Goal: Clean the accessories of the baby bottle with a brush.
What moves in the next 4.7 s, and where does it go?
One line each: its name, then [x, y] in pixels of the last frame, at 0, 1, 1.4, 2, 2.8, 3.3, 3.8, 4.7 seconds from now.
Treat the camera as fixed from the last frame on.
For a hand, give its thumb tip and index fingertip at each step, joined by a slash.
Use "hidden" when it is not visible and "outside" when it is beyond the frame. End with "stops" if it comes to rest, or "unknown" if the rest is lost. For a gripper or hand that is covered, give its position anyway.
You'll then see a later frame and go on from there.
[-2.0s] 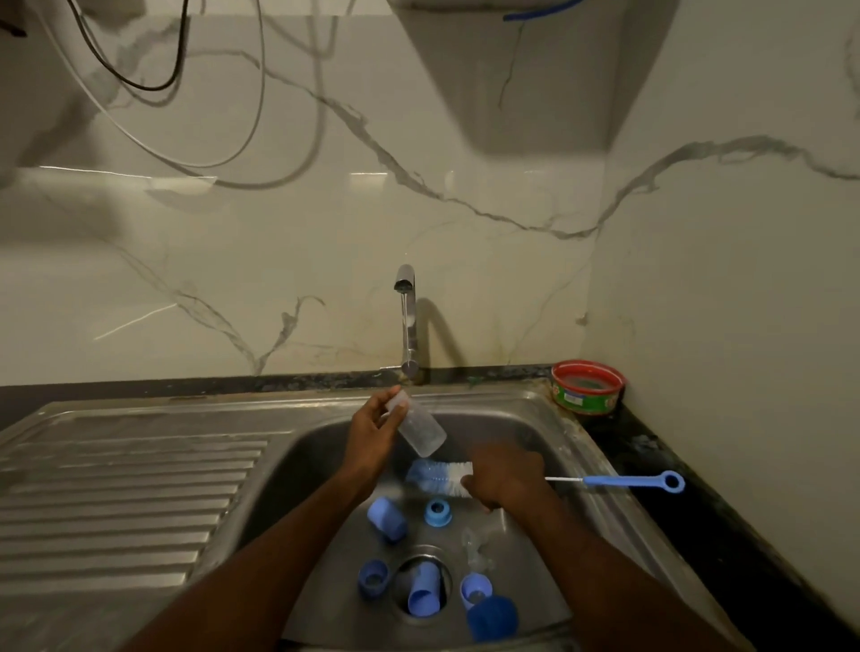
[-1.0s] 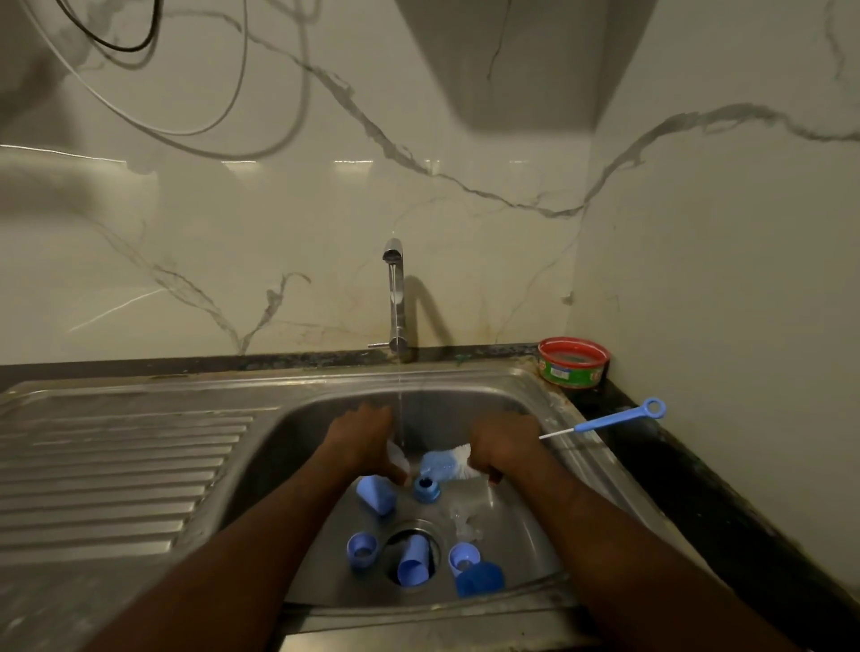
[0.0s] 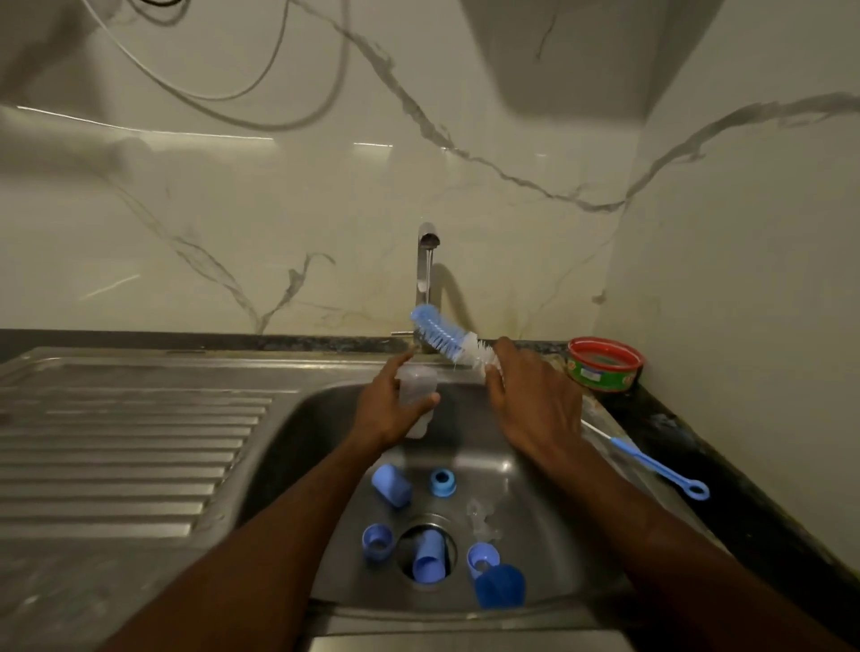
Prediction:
clear plastic baby bottle: [418, 398] [411, 380] [409, 384] [435, 379] [430, 372] [438, 375] [427, 373] [435, 379]
blue and white bottle brush: [468, 348] [453, 370] [452, 380] [463, 354] [450, 373] [477, 352] [461, 375] [478, 363]
left hand: [438, 398]/[411, 350] [431, 388]/[414, 366] [425, 384]/[411, 380] [451, 387]/[443, 361] [447, 389]/[440, 361] [452, 399]/[444, 362] [445, 382]/[439, 359] [450, 392]/[447, 363]
right hand: [488, 363]/[497, 350] [469, 377]/[471, 364] [466, 387]/[467, 375] [477, 365]/[484, 353] [474, 383]/[472, 367] [493, 363]/[496, 350] [479, 383]/[481, 369] [482, 372]/[488, 366]

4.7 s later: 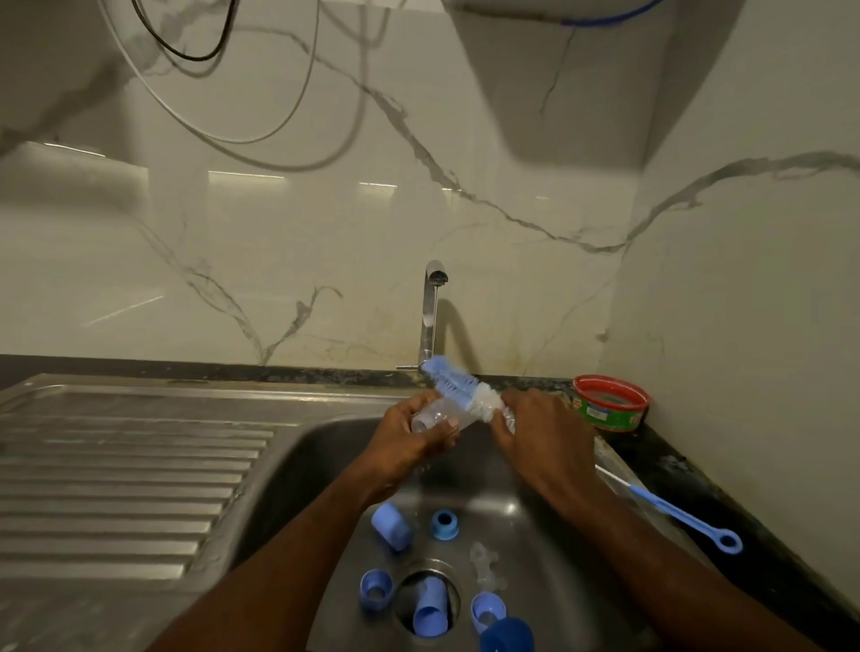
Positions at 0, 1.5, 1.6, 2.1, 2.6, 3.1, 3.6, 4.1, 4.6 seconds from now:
clear plastic baby bottle: [441, 414] [430, 415] [429, 407] [440, 415] [434, 419] [412, 405] [437, 405] [426, 406] [426, 406]
blue and white bottle brush: [484, 399] [476, 409] [469, 410] [487, 405] [477, 407] [469, 405] [484, 403] [469, 405] [474, 402]
left hand: [456, 428]/[452, 398] [460, 430]/[443, 395] [454, 425]/[438, 394] [455, 434]/[454, 398] [449, 441]/[443, 402] [447, 422]/[430, 394] [452, 427]/[446, 400] [455, 422]/[443, 393] [454, 421]/[445, 383]

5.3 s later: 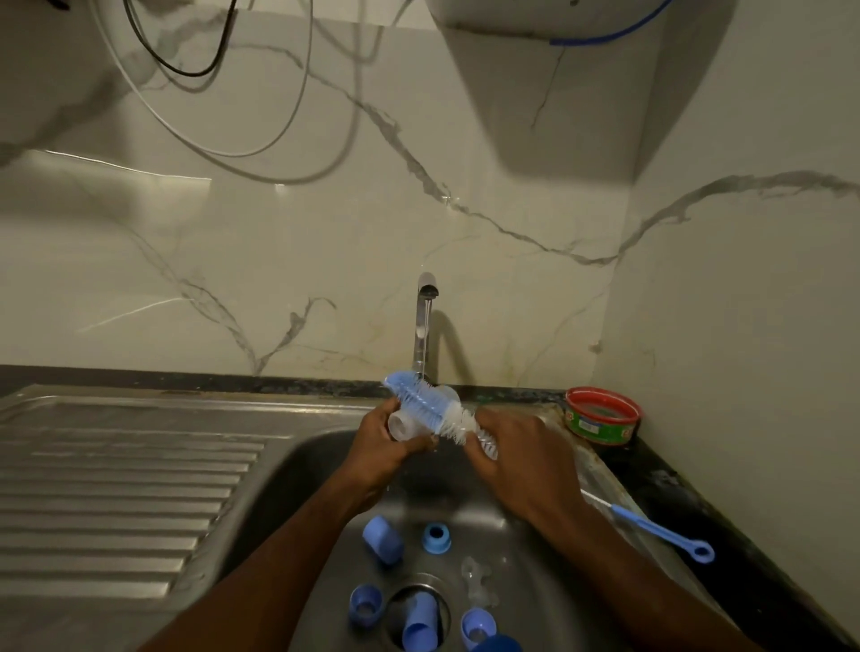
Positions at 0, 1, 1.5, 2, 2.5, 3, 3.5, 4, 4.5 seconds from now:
clear plastic baby bottle: [417, 418] [412, 413] [427, 425] [440, 419] [417, 422] [424, 429] [410, 435] [411, 442] [409, 430]
blue and white bottle brush: [456, 421] [462, 415] [471, 423] [483, 419] [463, 414] [472, 425] [462, 412] [467, 421] [474, 424]
left hand: [434, 439]/[422, 401] [422, 430]/[422, 394] [443, 450]/[416, 402] [444, 440]/[439, 399] [440, 418]/[428, 392] [445, 433]/[426, 409] [431, 427]/[417, 421] [434, 432]/[420, 418] [431, 442]/[416, 422]
right hand: [466, 430]/[470, 421] [469, 422]/[476, 417] [479, 426]/[486, 425] [488, 422]/[499, 421] [471, 422]/[480, 419] [479, 431]/[491, 427] [481, 424]/[483, 409] [482, 434]/[485, 421] [485, 435]/[489, 425]

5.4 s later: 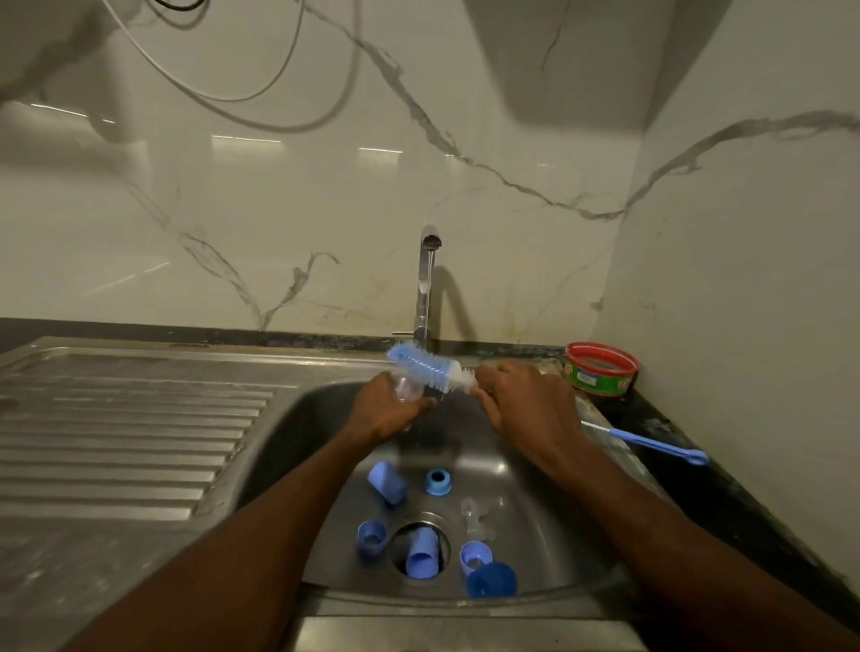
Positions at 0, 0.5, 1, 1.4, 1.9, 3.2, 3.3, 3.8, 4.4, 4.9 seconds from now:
clear plastic baby bottle: [410, 389] [410, 391] [416, 401] [415, 388] [418, 398] [426, 403] [432, 398] [439, 403] [431, 393] [442, 395]
blue and white bottle brush: [458, 376] [455, 382] [464, 383] [457, 375] [447, 374] [442, 383] [442, 377] [450, 379] [468, 372] [478, 368]
left hand: [432, 395]/[411, 375] [432, 407]/[397, 376] [434, 409]/[410, 380] [434, 405]/[407, 374] [436, 418]/[404, 380] [435, 416]/[421, 384] [443, 412]/[431, 381] [447, 415]/[430, 389] [455, 413]/[428, 371] [458, 416]/[458, 379]
right hand: [472, 387]/[474, 380] [467, 388]/[474, 384] [476, 389]/[485, 389] [467, 387]/[474, 380] [461, 387]/[466, 380] [459, 403]/[468, 384] [461, 394]/[466, 380] [466, 404]/[477, 384] [473, 378]/[498, 374] [482, 373]/[496, 374]

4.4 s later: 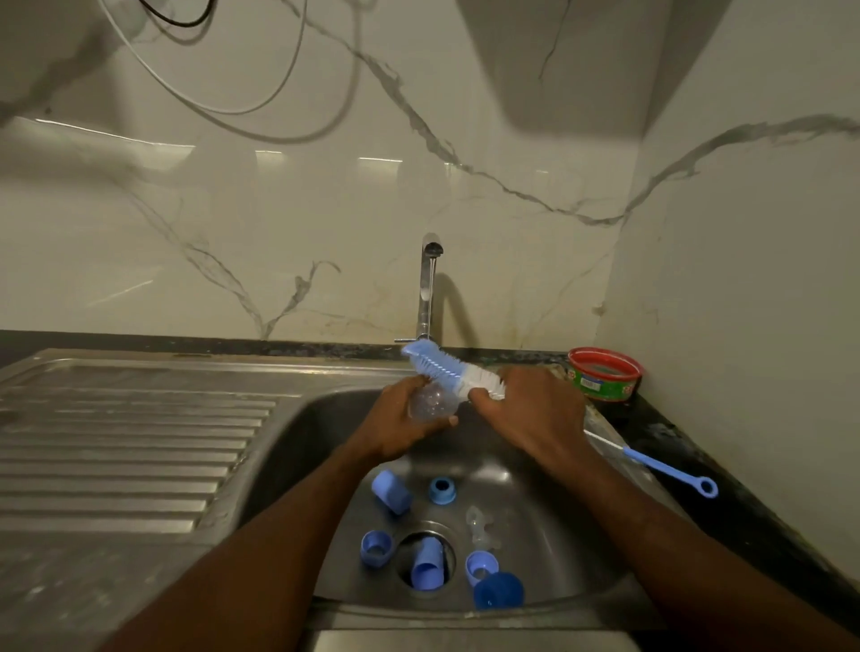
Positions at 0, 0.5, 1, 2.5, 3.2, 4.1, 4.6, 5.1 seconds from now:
left hand: [459, 420]/[432, 378] [462, 423]/[462, 386] [459, 412]/[454, 377] [452, 400]/[423, 383] [454, 412]/[447, 370] [444, 386]/[438, 375] [447, 393]/[434, 388] [449, 390]/[438, 386]
right hand: [477, 385]/[502, 381] [485, 379]/[499, 380] [485, 375]/[496, 378] [466, 391]/[470, 373] [492, 378]/[513, 378] [489, 378]/[502, 371] [474, 380]/[482, 372] [470, 379]/[478, 373]

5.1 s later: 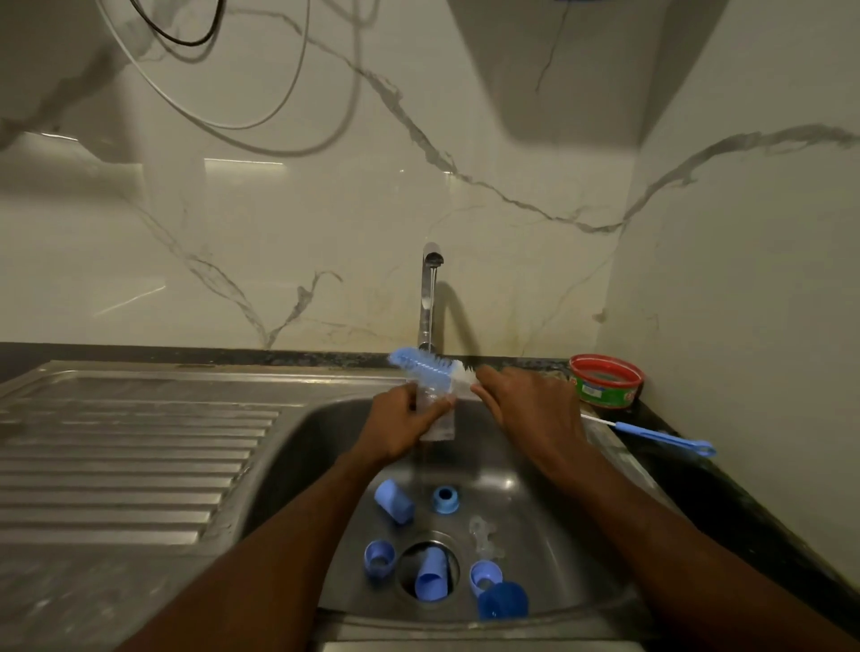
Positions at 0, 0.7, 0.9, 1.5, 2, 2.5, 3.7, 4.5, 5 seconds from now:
clear plastic baby bottle: [435, 410] [421, 423] [452, 422] [433, 414] [439, 400] [434, 399] [423, 446] [421, 411] [440, 413]
blue and white bottle brush: [460, 379] [461, 392] [453, 384] [472, 386] [484, 384] [485, 381] [508, 404] [490, 404] [485, 418]
left hand: [451, 399]/[440, 394] [436, 411]/[426, 400] [463, 407]/[460, 402] [449, 425]/[438, 387] [453, 419]/[448, 377] [444, 394]/[443, 386] [412, 448]/[435, 413] [432, 428]/[422, 393] [448, 429]/[452, 387]
right hand: [472, 387]/[480, 381] [471, 398]/[479, 391] [463, 392]/[472, 388] [480, 390]/[490, 375] [491, 387]/[506, 387] [496, 385]/[505, 377] [524, 401]/[533, 394] [493, 397]/[508, 383] [489, 412]/[496, 399]

